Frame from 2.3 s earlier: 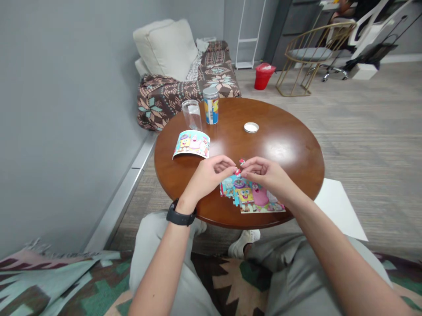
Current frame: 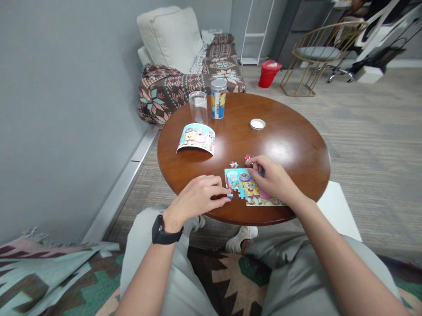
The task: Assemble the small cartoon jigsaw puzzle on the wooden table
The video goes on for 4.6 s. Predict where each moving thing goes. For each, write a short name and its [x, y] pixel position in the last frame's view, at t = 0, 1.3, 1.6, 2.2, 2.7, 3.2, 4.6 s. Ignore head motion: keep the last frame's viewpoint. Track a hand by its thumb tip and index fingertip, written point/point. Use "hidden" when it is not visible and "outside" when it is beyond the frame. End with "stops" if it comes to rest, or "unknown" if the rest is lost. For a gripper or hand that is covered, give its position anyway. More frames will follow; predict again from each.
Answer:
red and blue puzzle piece: [229, 194] [238, 189] stops
blue and white corner puzzle piece: hidden [262, 160] [262, 161] [241, 191] [240, 196] stops
left hand: [230, 198]/[232, 195] [239, 190]/[241, 175] [238, 192]/[241, 177] [233, 187]/[241, 184] [231, 184]/[235, 188] [240, 201]/[239, 194] [238, 199]/[238, 201]
right hand: [250, 169]/[246, 167] [263, 161]/[261, 154] [265, 161]/[260, 161] [245, 192]/[243, 195] [245, 193]/[242, 195] [251, 184]/[240, 187] [249, 187]/[242, 191]

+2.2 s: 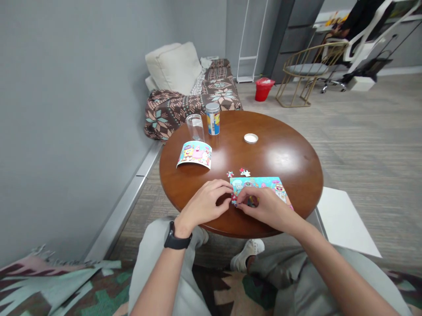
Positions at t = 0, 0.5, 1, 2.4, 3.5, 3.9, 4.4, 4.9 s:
left hand: [228, 199]/[236, 196] [226, 197]/[230, 200] [236, 213]/[235, 206] [234, 211]/[234, 213] [237, 210]/[239, 195] stops
right hand: [240, 203]/[237, 207] [240, 204]/[237, 207] [245, 196]/[235, 199] [244, 199]/[238, 203] [248, 173]/[249, 174] [247, 178]/[242, 178] [246, 181]/[244, 180] [251, 169]/[249, 171]

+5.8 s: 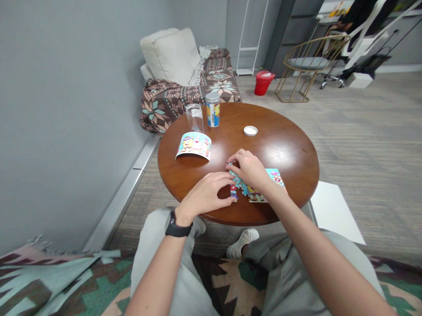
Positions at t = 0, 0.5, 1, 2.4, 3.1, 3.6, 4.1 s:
pink and teal puzzle piece: [229, 166] [241, 163] [247, 172] [241, 181] [237, 183] [236, 182] [244, 179]
left hand: [235, 199]/[238, 186] [235, 200]/[237, 185] [234, 199]/[238, 184] [235, 200]/[238, 186] [235, 192]/[232, 188] [231, 184]/[230, 188] [231, 185]/[231, 188]
right hand: [228, 165]/[228, 165] [240, 163]/[238, 161] [245, 175]/[245, 171] [241, 184]/[242, 186] [235, 182]/[236, 176] [235, 185]/[236, 184] [242, 180]/[246, 182]

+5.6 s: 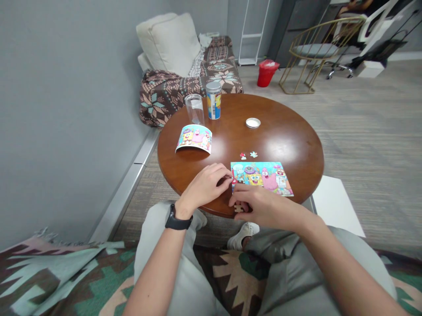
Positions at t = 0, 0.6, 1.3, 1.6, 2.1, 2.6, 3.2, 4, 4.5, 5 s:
pink and teal puzzle piece: hidden hidden hidden [247, 170] [248, 170] [248, 175] [239, 178] stops
left hand: [231, 179]/[232, 181] [230, 179]/[232, 181] [230, 179]/[232, 181] [231, 179]/[235, 179] [233, 187]/[238, 179] [235, 184]/[236, 181] stops
right hand: [237, 215]/[231, 211] [240, 201]/[239, 205] [244, 189]/[236, 194] [250, 171]/[248, 171] [250, 173]/[248, 174] [248, 178]/[248, 175] [239, 183]/[240, 179] [241, 179]/[239, 174] [237, 180]/[240, 173] [238, 181]/[240, 176]

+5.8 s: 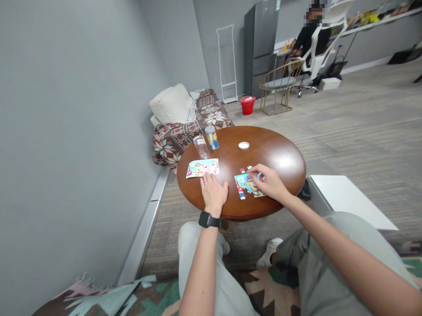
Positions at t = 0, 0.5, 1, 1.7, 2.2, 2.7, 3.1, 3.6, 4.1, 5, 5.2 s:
curled cartoon reference picture: [202, 168] [206, 174] [209, 173] [211, 172] stops
pink and teal puzzle piece: [249, 175] [246, 180] [251, 175] [250, 174] [246, 182] [244, 187] stops
left hand: [222, 181]/[213, 173] [225, 183]/[221, 180] [227, 182]/[221, 176] [228, 184]/[223, 176] [237, 188]/[227, 175] stops
right hand: [251, 176]/[246, 175] [250, 182]/[245, 183] [250, 176]/[248, 177] [249, 174]/[249, 176] [248, 181]/[248, 184] [247, 186]/[245, 189] [247, 186]/[246, 189] [246, 187]/[245, 190] [250, 185]/[248, 189] [250, 189]/[247, 195] [249, 189]/[246, 193]

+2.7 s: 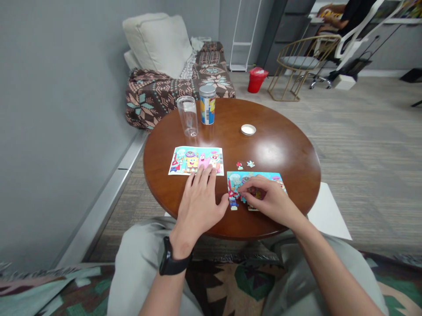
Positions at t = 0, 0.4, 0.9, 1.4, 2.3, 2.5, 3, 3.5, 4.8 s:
right hand: [243, 192]/[239, 196] [242, 192]/[239, 196] [242, 193]/[239, 196] [250, 197]/[244, 200] [247, 201]/[239, 205] [247, 199]/[239, 202] [246, 202]/[240, 206] [251, 196]/[246, 202] [241, 166]/[237, 163]

